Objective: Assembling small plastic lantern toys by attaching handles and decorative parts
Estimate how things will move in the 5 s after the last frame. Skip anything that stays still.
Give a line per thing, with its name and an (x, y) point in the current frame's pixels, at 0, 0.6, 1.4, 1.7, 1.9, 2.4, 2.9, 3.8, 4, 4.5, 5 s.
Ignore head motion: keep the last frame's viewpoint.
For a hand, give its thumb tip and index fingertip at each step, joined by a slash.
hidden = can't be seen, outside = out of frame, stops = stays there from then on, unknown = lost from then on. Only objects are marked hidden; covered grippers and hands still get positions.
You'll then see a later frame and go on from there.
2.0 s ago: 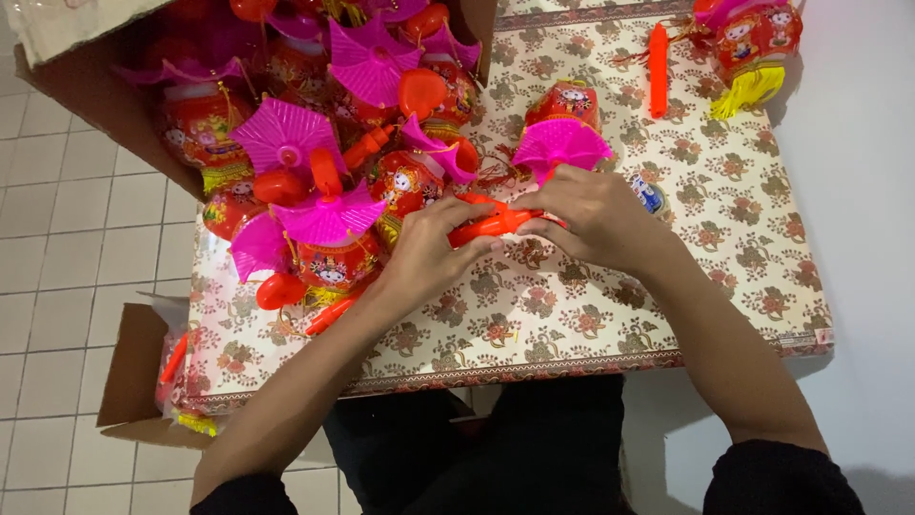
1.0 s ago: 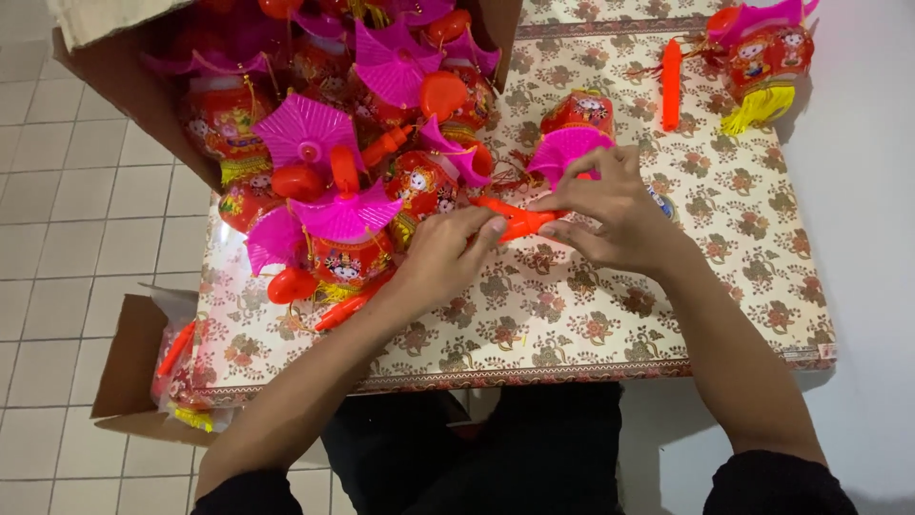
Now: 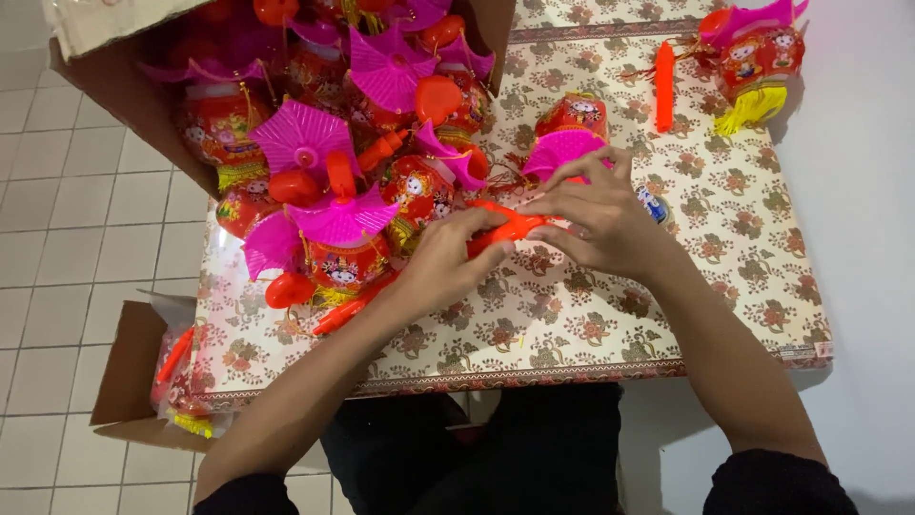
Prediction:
red toy lantern with pink roof, yellow fringe and orange handle: (569, 134) (569, 137) (572, 142) (561, 165) (549, 173) (577, 157) (576, 184) (528, 193) (528, 201) (496, 175) (469, 167)
left hand: (511, 248)/(510, 225) (511, 249)/(506, 229) (504, 236)/(510, 218) (472, 209)/(492, 199) (500, 222)/(493, 198) (460, 192)/(469, 179) (461, 197)/(487, 167) (508, 234)/(473, 155) (507, 236)/(469, 156) (494, 223)/(446, 151) (439, 210)/(433, 163)
right hand: (529, 237)/(527, 221) (524, 234)/(534, 214) (533, 227)/(544, 206) (619, 143)/(585, 127) (570, 204)/(547, 136) (565, 185)/(580, 135) (627, 172)/(584, 138) (544, 224)/(557, 178) (561, 222)/(545, 181) (542, 198)/(535, 193) (517, 228)/(523, 246)

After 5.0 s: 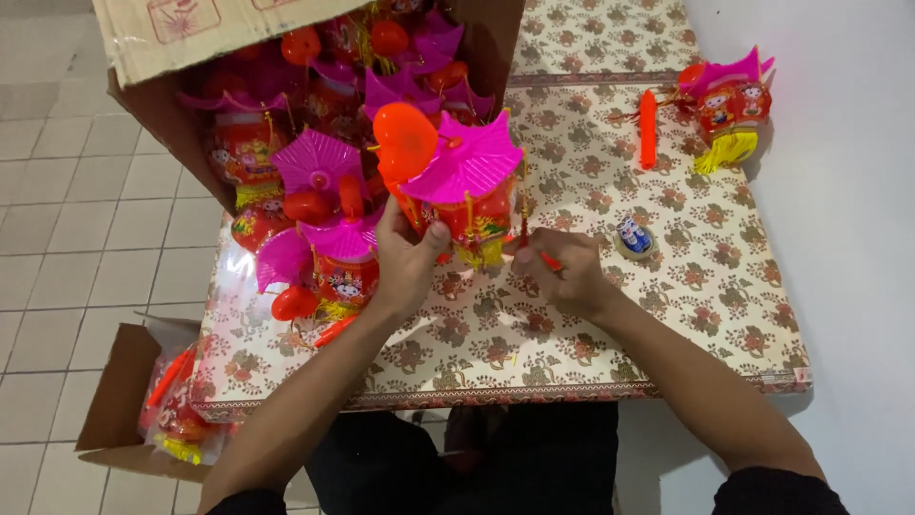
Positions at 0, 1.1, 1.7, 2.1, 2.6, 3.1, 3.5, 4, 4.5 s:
red toy lantern with pink roof, yellow fringe and orange handle: (469, 193) (499, 241) (471, 269) (471, 242) (517, 223) (541, 208) (543, 206) (548, 206) (535, 197)
left hand: (442, 230)/(437, 189) (445, 249)/(462, 208) (432, 239)/(460, 209) (420, 228)/(445, 191) (488, 261)/(460, 178) (469, 221)/(435, 175) (471, 224)/(460, 193) (476, 238)/(465, 194) (469, 221)/(459, 181)
right hand: (512, 250)/(517, 267) (541, 249)/(526, 235) (514, 259)/(507, 244) (509, 255)/(512, 269) (522, 276)/(536, 213) (585, 236)/(577, 185) (596, 225)/(582, 179) (597, 225)/(581, 176) (550, 227)/(568, 178)

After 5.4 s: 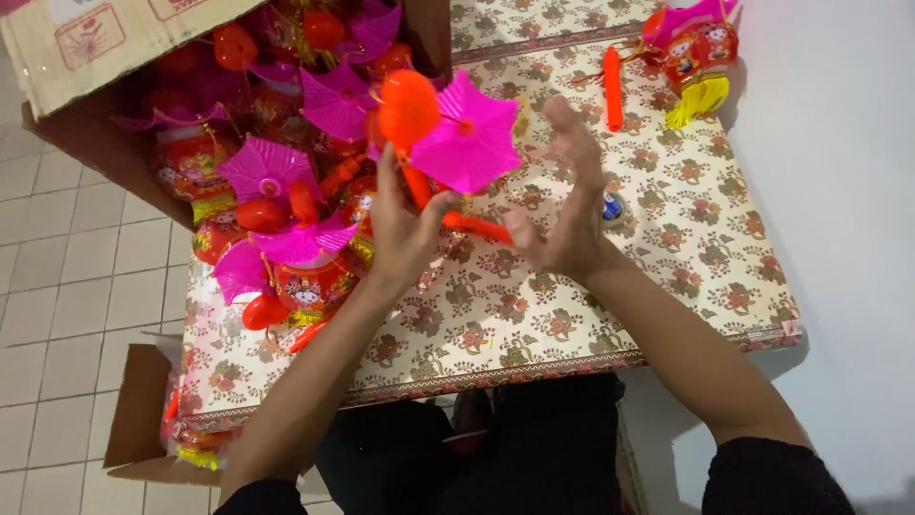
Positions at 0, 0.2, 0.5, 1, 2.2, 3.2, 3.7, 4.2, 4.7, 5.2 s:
red toy lantern with pink roof, yellow fringe and orange handle: (465, 147) (464, 149) (473, 162) (484, 174) (502, 220) (515, 261) (465, 176) (468, 169) (468, 167) (473, 175)
left hand: (456, 190)/(401, 129) (447, 196)/(401, 143) (457, 198)/(412, 138) (449, 210)/(418, 148) (472, 249)/(477, 188) (497, 279)/(513, 221) (459, 218)/(420, 151) (455, 211)/(410, 156) (451, 201)/(404, 139) (435, 208)/(409, 158)
right hand: (510, 204)/(563, 124) (500, 202)/(511, 162) (506, 202)/(515, 190) (502, 227)/(511, 195) (540, 167)/(548, 179) (515, 213)/(523, 211) (512, 237)/(507, 177) (489, 201)/(491, 187) (502, 198)/(504, 164) (511, 181)/(523, 172)

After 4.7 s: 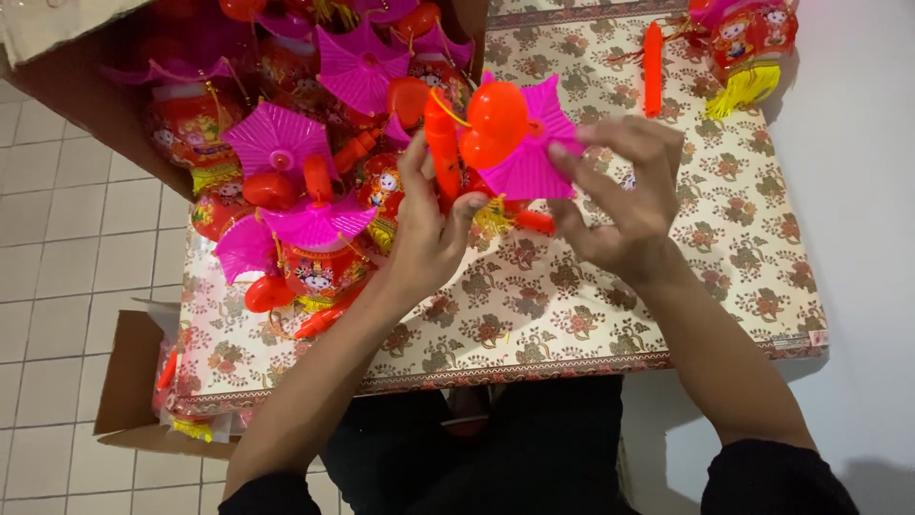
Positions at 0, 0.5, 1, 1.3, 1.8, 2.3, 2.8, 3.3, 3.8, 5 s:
red toy lantern with pink roof, yellow fringe and orange handle: (520, 154) (521, 162) (513, 168) (520, 148) (699, 63) (711, 35) (737, 13) (758, 5) (691, 36) (691, 36)
red toy lantern with pink roof, yellow fringe and orange handle: (383, 183) (383, 183) (383, 183) (383, 183) (383, 183) (383, 183) (383, 183) (383, 183) (471, 165) (516, 222)
left hand: (491, 190)/(444, 116) (468, 194)/(442, 136) (456, 178)/(432, 116) (454, 156)/(446, 104) (655, 80)/(629, 76) (661, 77)/(648, 68) (684, 52)/(654, 46) (610, 135)/(617, 113) (481, 240)/(484, 221) (509, 211)/(499, 169)
right hand: (547, 189)/(553, 151) (558, 171)/(572, 161) (561, 176)/(582, 147) (523, 211)/(572, 153) (702, 95)/(735, 56) (715, 61)/(726, 30) (719, 56)/(758, 20) (720, 76)/(721, 65) (550, 224)/(556, 200) (604, 152)/(597, 130)

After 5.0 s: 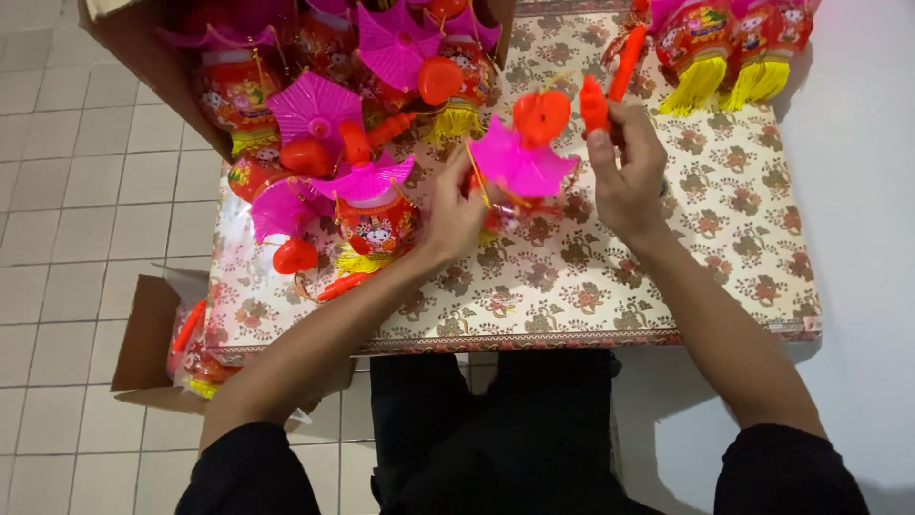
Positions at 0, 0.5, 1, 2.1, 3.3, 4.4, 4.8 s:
red toy lantern with pink roof, yellow fringe and orange handle: (515, 179) (503, 191) (507, 165) (492, 151) (494, 145) (498, 154) (498, 153)
left hand: (511, 183)/(504, 146) (483, 154)/(488, 142) (496, 176)/(478, 131) (436, 141)/(479, 136) (483, 172)/(440, 122) (483, 166)/(450, 129) (484, 165)/(459, 123)
right hand: (598, 133)/(594, 114) (570, 138)/(568, 112) (553, 163)/(551, 160) (526, 214)/(537, 227) (512, 214)/(516, 221) (533, 201)/(540, 220) (519, 254)/(515, 268)

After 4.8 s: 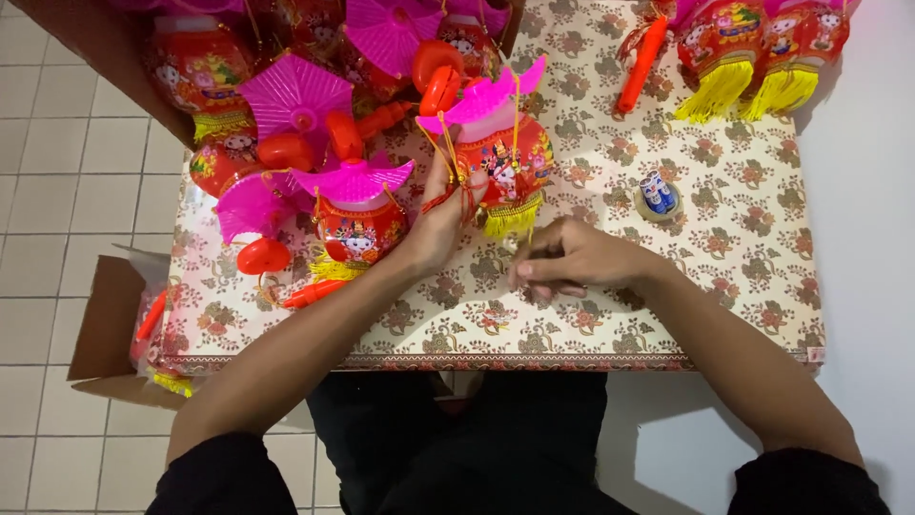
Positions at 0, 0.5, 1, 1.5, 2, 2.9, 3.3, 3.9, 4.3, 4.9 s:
red toy lantern with pink roof, yellow fringe and orange handle: (500, 154) (512, 162) (510, 159) (514, 164) (505, 171) (507, 150) (502, 144) (492, 136) (503, 146) (501, 142)
left hand: (487, 173)/(459, 120) (515, 206)/(483, 127) (515, 216)/(474, 132) (512, 197)/(479, 129) (524, 231)/(472, 130) (494, 190)/(476, 124) (493, 182)/(472, 123) (508, 181)/(453, 114) (516, 194)/(456, 128) (513, 192)/(458, 126)
right hand: (518, 274)/(513, 286) (521, 252)/(534, 284) (534, 226)/(536, 252) (519, 278)/(530, 299) (527, 238)/(542, 272) (511, 241)/(502, 237) (512, 250)/(514, 262) (502, 245)/(515, 256) (531, 202)/(536, 214) (534, 200)/(527, 215)

